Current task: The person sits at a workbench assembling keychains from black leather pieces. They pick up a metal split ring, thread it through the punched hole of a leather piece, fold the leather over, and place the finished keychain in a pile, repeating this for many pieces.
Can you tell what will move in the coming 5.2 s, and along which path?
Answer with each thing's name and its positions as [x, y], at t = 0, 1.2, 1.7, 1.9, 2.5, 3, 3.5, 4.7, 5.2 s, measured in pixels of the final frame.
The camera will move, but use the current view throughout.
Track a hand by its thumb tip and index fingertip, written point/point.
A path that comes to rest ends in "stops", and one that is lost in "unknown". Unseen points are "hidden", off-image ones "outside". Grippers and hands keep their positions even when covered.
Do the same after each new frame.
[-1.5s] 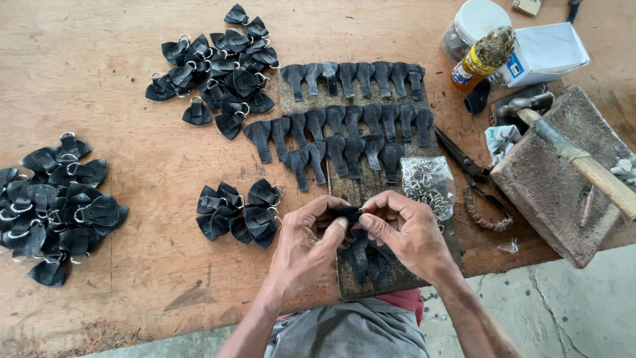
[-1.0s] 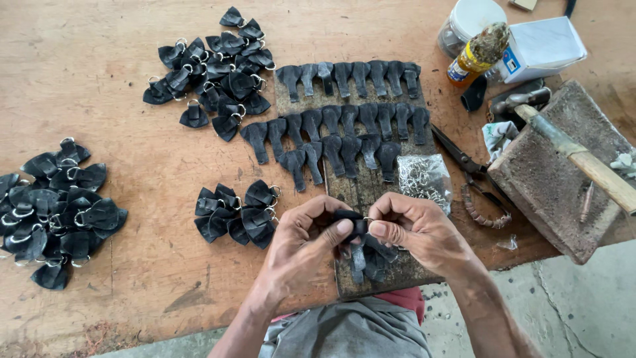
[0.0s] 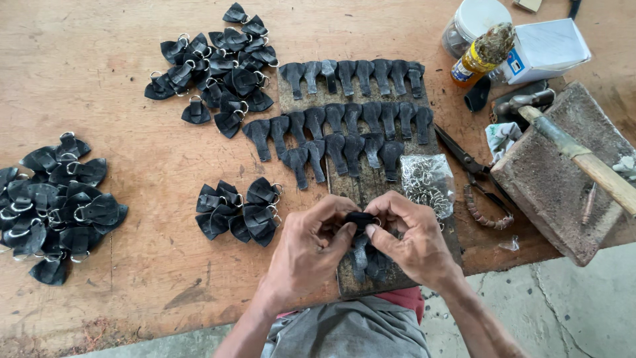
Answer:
black leather piece with metal ring: [359, 220] [300, 218] [276, 214] stops
black leather piece: hidden hidden hidden [349, 224] [349, 221] [334, 230] [335, 224] [340, 217] [334, 237]
small metal ring: hidden [409, 247] [406, 250] [404, 252] [373, 225] [376, 229] [373, 220] [363, 218] [354, 237]
left hand: [348, 229]/[355, 216] [298, 223]/[299, 208] [344, 257]/[362, 230] [362, 244]/[361, 217] [348, 235]/[345, 206] [338, 226]/[322, 218] [344, 221]/[330, 212] [343, 217]/[343, 209] [335, 235]/[339, 234]
right hand: [369, 230]/[370, 221] [398, 212]/[392, 198] [416, 259]/[402, 242] [408, 258]/[406, 244] [379, 226]/[384, 222] [381, 227]/[381, 220] [384, 224]/[382, 213] [366, 229]/[364, 213] [354, 250]/[353, 235]

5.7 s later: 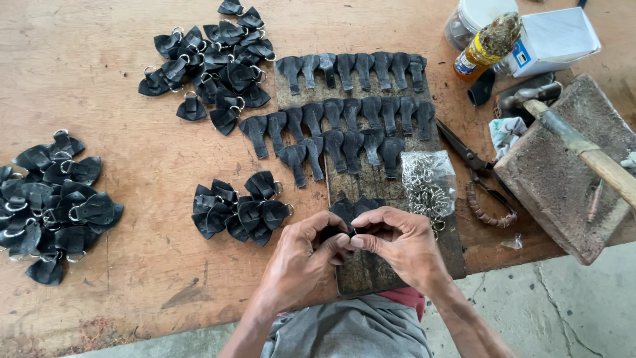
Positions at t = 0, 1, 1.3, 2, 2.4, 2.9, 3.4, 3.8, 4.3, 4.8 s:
black leather piece: [336, 234] [343, 235] [347, 237] [339, 221] [346, 223] [353, 221] [350, 207] [353, 217] [359, 210] [363, 207]
small metal ring: [353, 233] [365, 226] [362, 228] [353, 223] [358, 223] [364, 221] [363, 211] [368, 221] [375, 208] [378, 203]
left hand: [346, 239]/[349, 235] [365, 237]/[364, 220] [364, 243]/[365, 218] [349, 230]/[347, 215] [351, 227]/[333, 210] [355, 229]/[352, 217] [358, 221]/[354, 218] [365, 240]/[351, 229] [349, 220]/[343, 203] [337, 200]/[340, 185]
right hand: [357, 242]/[355, 224] [371, 224]/[375, 209] [371, 223]/[374, 210] [385, 220]/[377, 211] [368, 228]/[358, 212] [379, 224]/[373, 210] [371, 223]/[369, 208] [371, 233]/[366, 208] [378, 214]/[371, 202] [378, 206]/[375, 195]

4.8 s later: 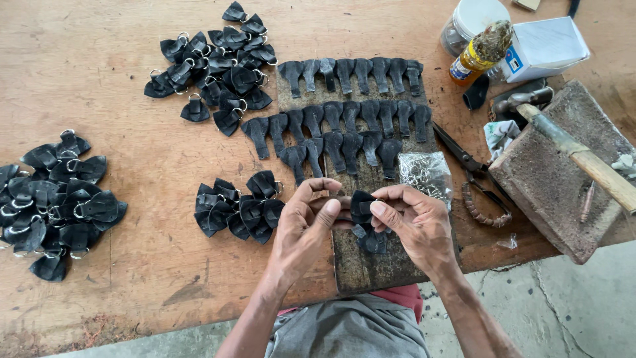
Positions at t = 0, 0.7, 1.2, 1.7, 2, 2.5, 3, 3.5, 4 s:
black leather piece: [362, 208] [363, 202] [363, 202] [362, 202] [363, 202] [364, 210] [358, 211] [351, 210] [351, 216]
left hand: [336, 201]/[339, 186] [317, 195]/[326, 189] [311, 193]/[325, 188] [307, 192]/[325, 191] [307, 191]/[326, 191] [326, 196]/[346, 200] [342, 203]/[356, 200] [350, 213]/[349, 207] [347, 222]/[345, 209]
right hand: [376, 207]/[373, 197] [377, 203]/[375, 194] [376, 203]/[373, 194] [373, 203]/[373, 194] [373, 204]/[374, 195] [377, 211]/[377, 204] [369, 212]/[370, 206] [372, 214]/[368, 217] [368, 227]/[359, 210]

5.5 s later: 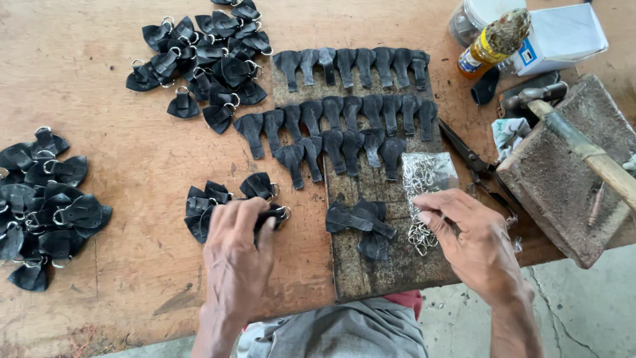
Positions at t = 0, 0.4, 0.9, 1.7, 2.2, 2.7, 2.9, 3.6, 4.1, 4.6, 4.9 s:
black leather piece: [343, 218] [343, 218] [337, 226] [345, 224] [351, 225] [351, 222] [354, 222] [354, 211] stops
small metal ring: hidden [411, 238] [406, 235] [375, 222] [367, 227] [367, 231] [367, 225] [368, 215] [369, 206] hidden hidden
left hand: [272, 221]/[263, 205] [323, 221]/[312, 197] [342, 231]/[334, 204] [347, 234]/[344, 213] [359, 237]/[357, 217] [357, 232]/[346, 203] [358, 232]/[350, 219] [357, 227]/[352, 223] [318, 195]/[327, 198] [317, 195]/[329, 197] [312, 193]/[329, 194]
right hand: [424, 218]/[418, 201] [416, 248]/[409, 232] [411, 240]/[408, 231] [381, 238]/[379, 222] [369, 240]/[369, 220] [375, 238]/[361, 217] [369, 232]/[365, 217] [368, 223]/[363, 205] [371, 216]/[366, 199] stops

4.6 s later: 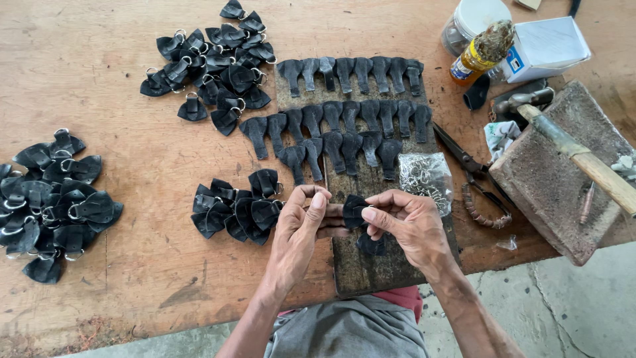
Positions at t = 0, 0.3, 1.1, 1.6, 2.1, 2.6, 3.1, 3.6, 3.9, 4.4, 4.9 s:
black leather piece: [355, 212] [356, 211] [361, 207] [359, 209] [353, 211] [347, 220] [342, 213] [346, 220] [344, 236] [347, 231] [255, 212]
small metal ring: hidden hidden hidden [374, 206] [369, 212] [365, 214] [357, 210] [363, 219] [363, 233] [365, 229] [330, 221]
left hand: [317, 196]/[329, 198] [313, 194]/[330, 196] [307, 190]/[332, 192] [320, 196]/[342, 198] [353, 218]/[353, 213] [346, 226]/[345, 224] [341, 218]/[339, 215] [346, 231]/[347, 216] [343, 241]/[351, 236] [352, 240]/[353, 223] [266, 206]/[254, 186]
right hand: [368, 215]/[366, 202] [370, 214]/[367, 202] [373, 207]/[372, 197] [370, 212]/[369, 200] [365, 222]/[362, 210] [359, 221]/[357, 218] [360, 218]/[362, 222] [354, 229]/[351, 218] [362, 236]/[358, 232] [363, 240]/[363, 231] [417, 242]/[407, 230]

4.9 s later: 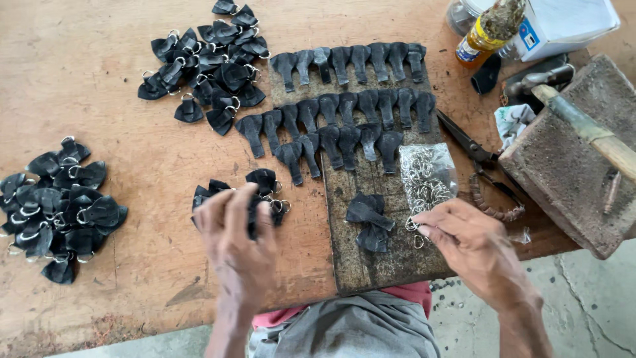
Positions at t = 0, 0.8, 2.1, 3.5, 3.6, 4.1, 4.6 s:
small metal ring: [329, 217] [277, 205] stops
black leather piece: [366, 213] [366, 217] [340, 229] [350, 220] [349, 221] [342, 227] [347, 235]
small metal ring: [418, 242] [413, 246] [412, 226] [373, 221] [373, 220] [368, 222] [365, 233]
left hand: [269, 203]/[255, 184] [362, 226]/[366, 202] [348, 240]/[349, 216] [355, 230]/[358, 209] [359, 230]/[360, 210] [352, 237]/[353, 215] [366, 243]/[364, 221]
right hand: [425, 235]/[415, 223] [413, 249]/[419, 239] [416, 233]/[405, 226] [379, 234]/[378, 213] [373, 234]/[373, 213] stops

